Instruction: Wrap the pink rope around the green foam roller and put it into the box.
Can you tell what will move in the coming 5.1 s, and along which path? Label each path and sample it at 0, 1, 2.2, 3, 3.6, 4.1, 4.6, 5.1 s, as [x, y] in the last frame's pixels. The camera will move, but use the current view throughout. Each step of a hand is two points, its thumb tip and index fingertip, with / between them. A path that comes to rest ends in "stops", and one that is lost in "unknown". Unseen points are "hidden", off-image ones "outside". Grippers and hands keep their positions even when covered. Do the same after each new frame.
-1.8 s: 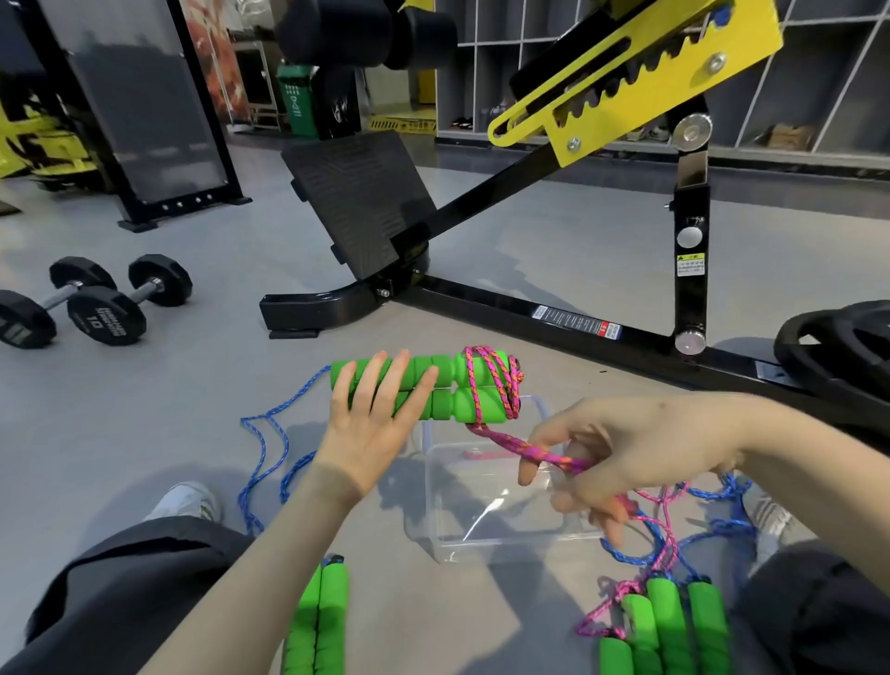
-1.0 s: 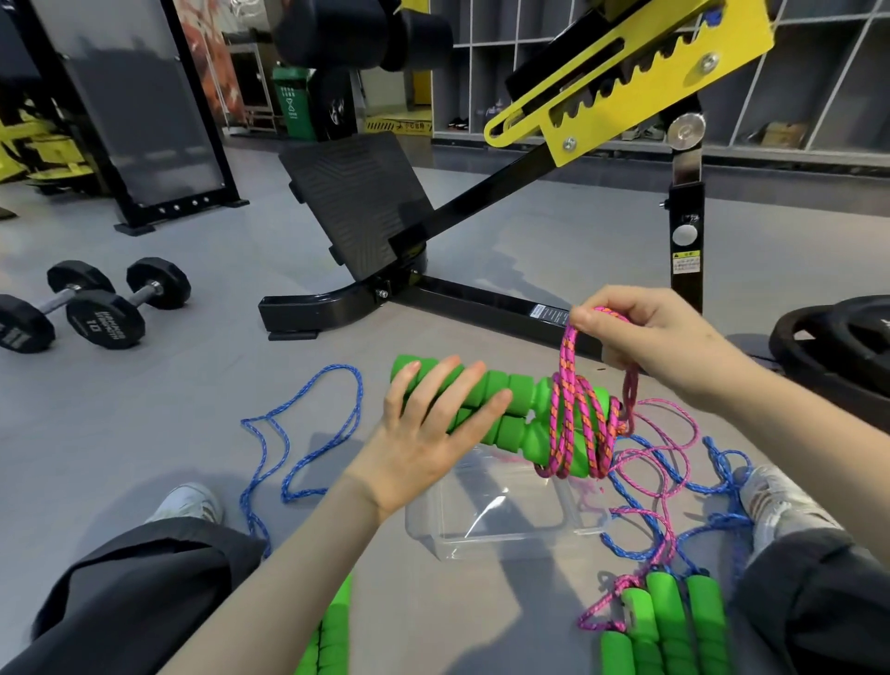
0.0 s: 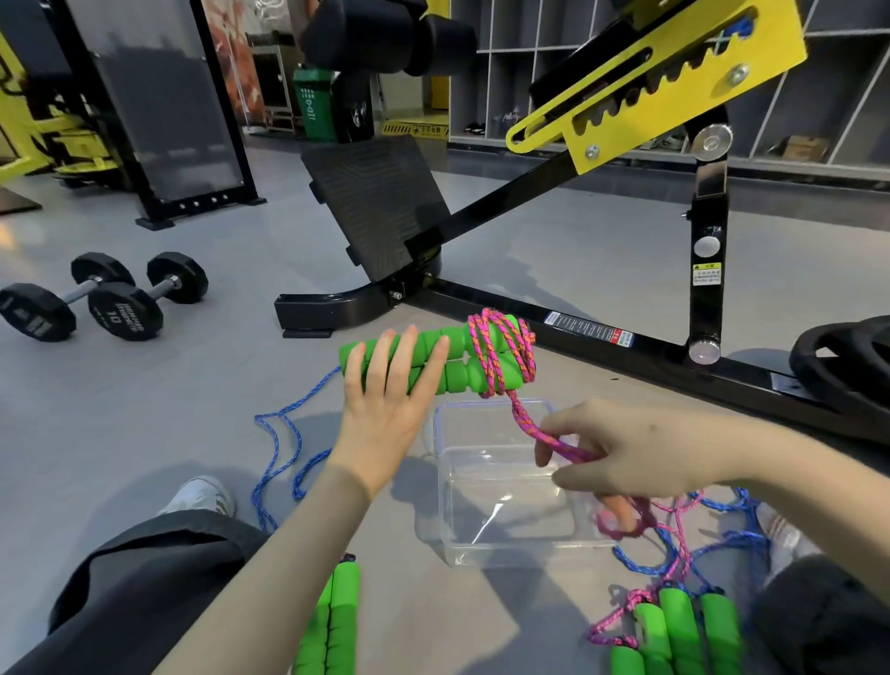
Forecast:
pink jump rope with green foam handles: [452, 359] [513, 413] [460, 368] [557, 421] [504, 349] [467, 337] [529, 365] [508, 348]
left hand: [385, 382]/[428, 330] [441, 401]/[500, 377] [390, 396]/[434, 338] [512, 405]/[566, 396] [432, 370]/[490, 315] [402, 381]/[445, 303] [446, 372]/[508, 318] [423, 379]/[493, 312]
right hand: [545, 471]/[542, 467] [625, 323]/[613, 319] [499, 441]/[519, 459] [613, 317]/[594, 333] [508, 452]/[493, 473] [526, 411]/[542, 436] [617, 373]/[605, 389] [538, 443]/[552, 471]

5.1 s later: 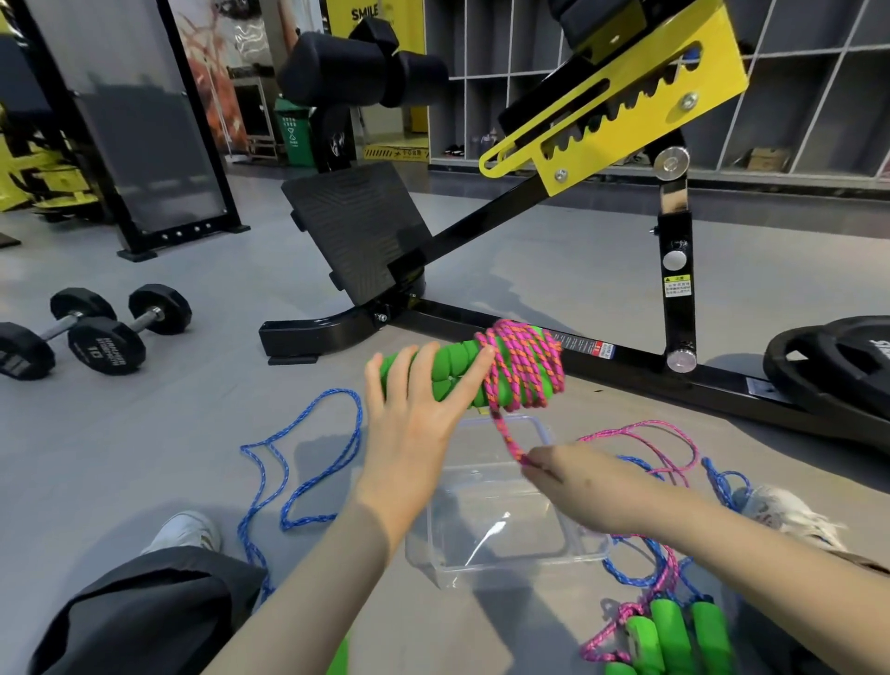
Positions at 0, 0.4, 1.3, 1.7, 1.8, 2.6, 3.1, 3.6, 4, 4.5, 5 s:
pink jump rope with green foam handles: [484, 370] [477, 381] [547, 433] [513, 408] [508, 421] [515, 484] [524, 491] [514, 498] stops
left hand: [402, 405]/[468, 336] [407, 394]/[471, 343] [494, 405]/[550, 396] [447, 394]/[513, 369] [452, 407]/[515, 382] [453, 500]/[521, 453] [459, 536]/[523, 473] [488, 505]/[534, 470] [498, 521]/[523, 474] [506, 511]/[517, 492] [541, 455]/[530, 438]
right hand: [518, 461]/[533, 489] [533, 386]/[534, 393] [549, 378]/[543, 381] [526, 452]/[504, 359] [534, 498]/[502, 371] [556, 523]/[540, 465] [559, 514]/[546, 480] [567, 548]/[551, 519] [568, 553]/[551, 527] [547, 521]/[541, 506] [549, 520]/[550, 515]

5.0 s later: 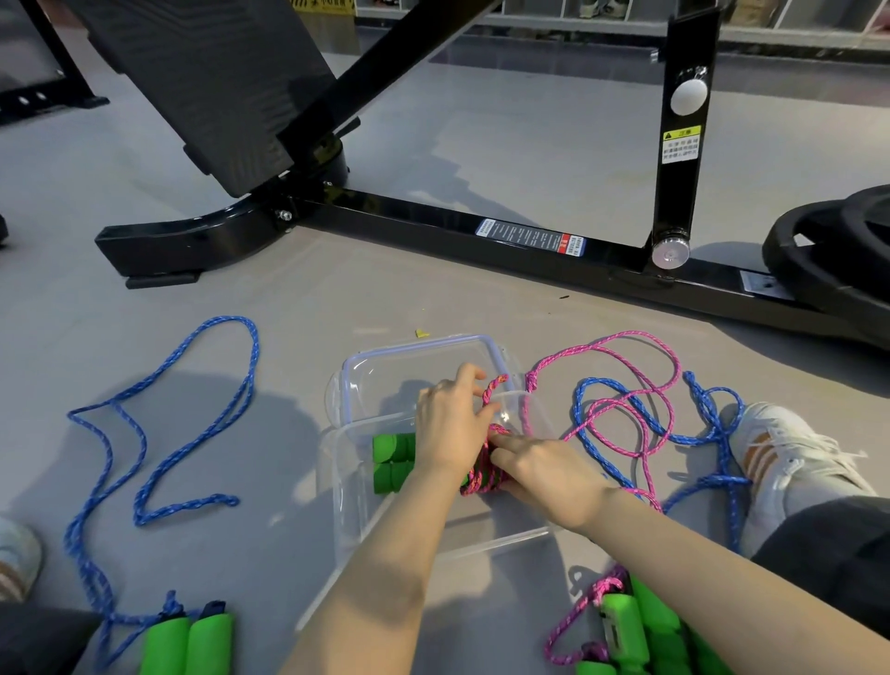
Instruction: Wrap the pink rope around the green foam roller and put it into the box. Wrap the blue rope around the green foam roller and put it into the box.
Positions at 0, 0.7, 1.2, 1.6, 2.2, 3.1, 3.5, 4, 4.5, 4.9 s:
pink jump rope with green foam handles: [459, 462] [461, 461] [456, 463] [458, 462] [458, 457] [445, 455] [438, 471] stops
blue jump rope with green foam handles: [188, 649] [188, 649] [188, 649] [188, 649] [188, 649] [188, 649] [188, 649] [222, 662] outside [276, 669]
left hand: [493, 393]/[478, 372] [486, 496]/[480, 444] [485, 478]/[478, 459] [479, 483]/[473, 468] [478, 490]/[483, 425] [437, 458]/[433, 408] [334, 540]/[336, 510] outside outside outside/[267, 655]
right hand: [504, 478]/[505, 470] [500, 464]/[497, 465] [505, 456]/[493, 442] [534, 444]/[520, 435] [478, 481]/[480, 422] [477, 485]/[472, 402] [423, 480]/[456, 455] [312, 674]/[280, 586] outside/[309, 630] outside/[304, 622]

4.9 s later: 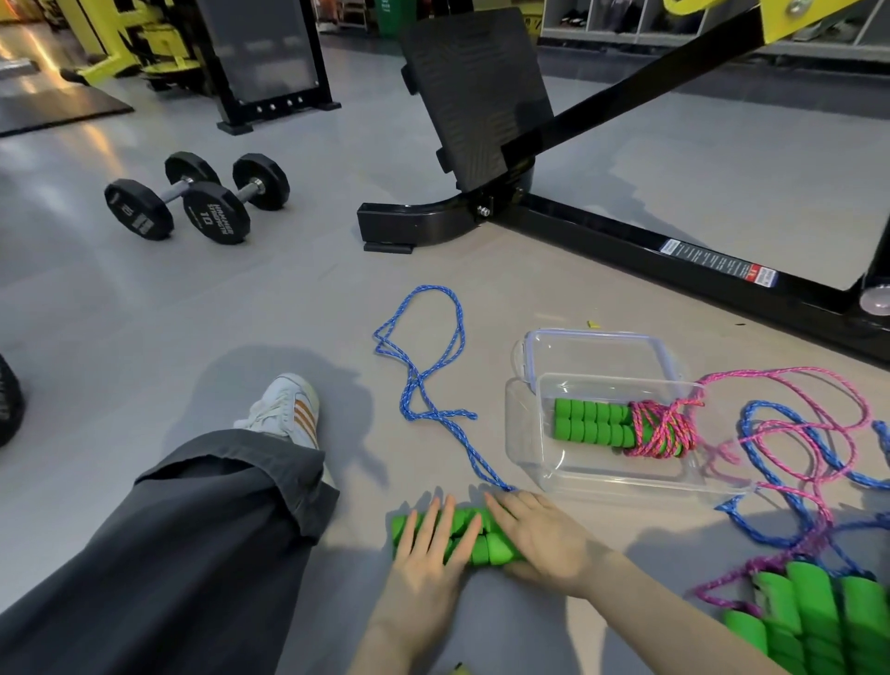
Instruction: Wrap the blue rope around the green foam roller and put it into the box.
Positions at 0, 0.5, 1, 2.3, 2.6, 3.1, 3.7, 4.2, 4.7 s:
blue jump rope with green foam handles: [462, 537] [467, 533] [478, 480] [597, 345] [607, 344] [610, 356] [511, 296] [498, 268] [544, 285]
left hand: [451, 562]/[473, 517] [461, 560]/[478, 503] [429, 519]/[508, 463] [547, 338]/[677, 338] [566, 347]/[700, 349] [569, 352]/[703, 352] [436, 314]/[588, 271] [428, 300]/[559, 236] [470, 309]/[618, 258]
right hand: [509, 593]/[496, 508] [507, 551]/[483, 476] [522, 529]/[512, 447] [699, 440]/[678, 308] [705, 433]/[688, 316] [702, 440]/[700, 324] [819, 320]/[797, 320] outside unknown

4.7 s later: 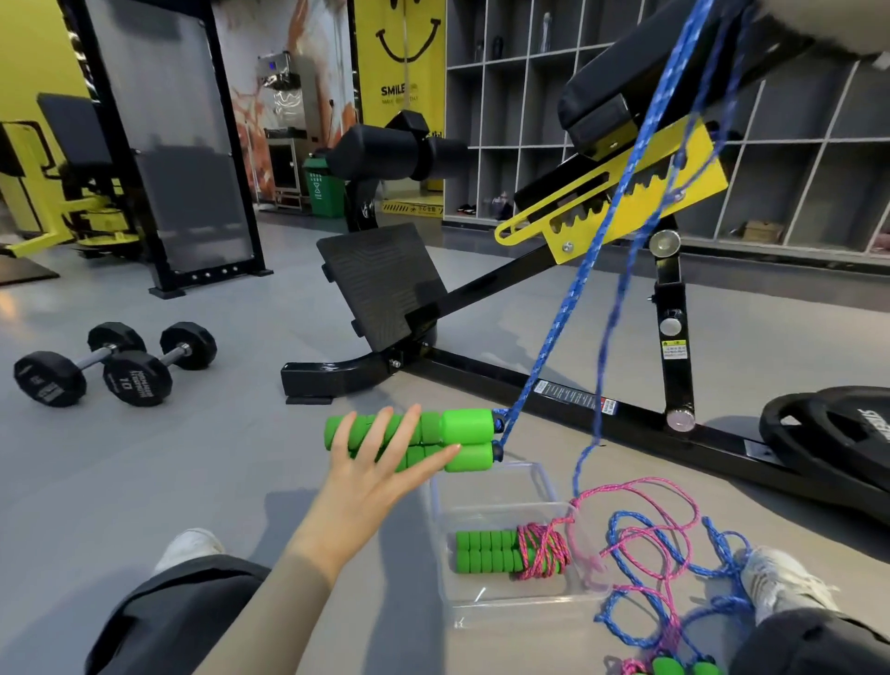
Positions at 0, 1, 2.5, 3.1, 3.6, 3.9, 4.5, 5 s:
blue jump rope with green foam handles: [416, 440] [458, 453] [455, 393] [443, 409] [468, 416] [459, 424] [493, 460] [536, 467]
left hand: [354, 466]/[447, 424] [419, 462]/[490, 436] [408, 408]/[478, 364] [394, 425]/[474, 380] [427, 428]/[485, 385] [429, 438]/[468, 393] [449, 452]/[516, 433] [510, 451]/[566, 442]

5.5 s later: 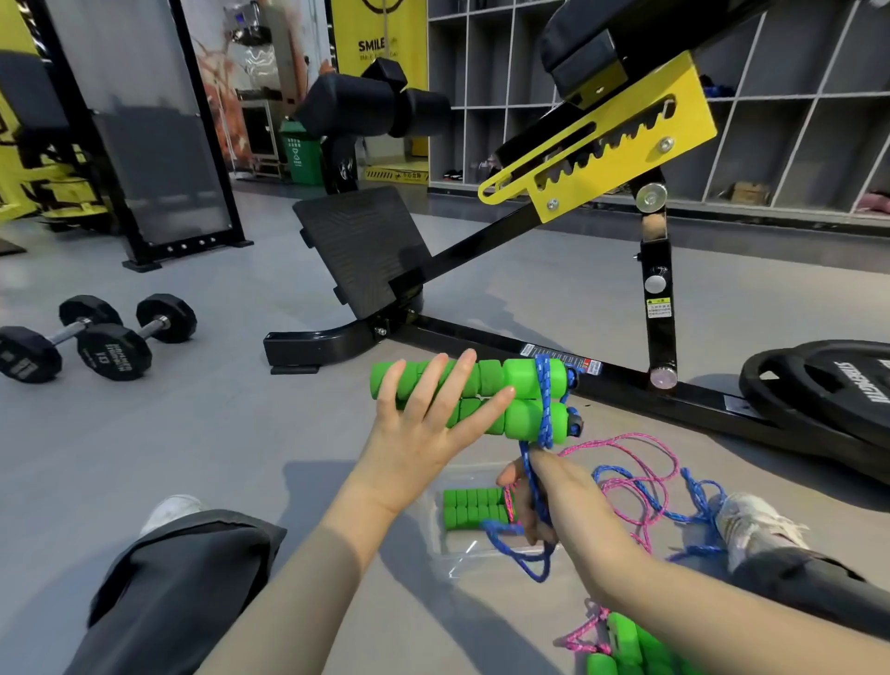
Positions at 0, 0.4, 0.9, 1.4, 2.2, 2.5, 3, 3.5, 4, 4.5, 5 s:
blue jump rope with green foam handles: [477, 397] [449, 388] [490, 410] [516, 410] [437, 358] [453, 368] [526, 426] [501, 390] [457, 379] [508, 400] [547, 436]
left hand: [448, 393]/[502, 378] [410, 388]/[475, 366] [456, 398]/[516, 388] [497, 399]/[561, 395] [409, 381]/[465, 330] [415, 385]/[473, 333] [503, 414]/[572, 411] [445, 383]/[543, 362] [430, 392]/[482, 342] [481, 393]/[548, 374] [532, 424]/[585, 413]
right hand: [527, 461]/[498, 487] [521, 474]/[548, 486] [570, 344]/[566, 362] [566, 351]/[546, 355] [473, 447]/[490, 473] [558, 410]/[572, 424] [575, 343]/[569, 356] [553, 390]/[535, 392] [470, 467]/[498, 483] [560, 365]/[566, 373] [565, 331]/[558, 353]

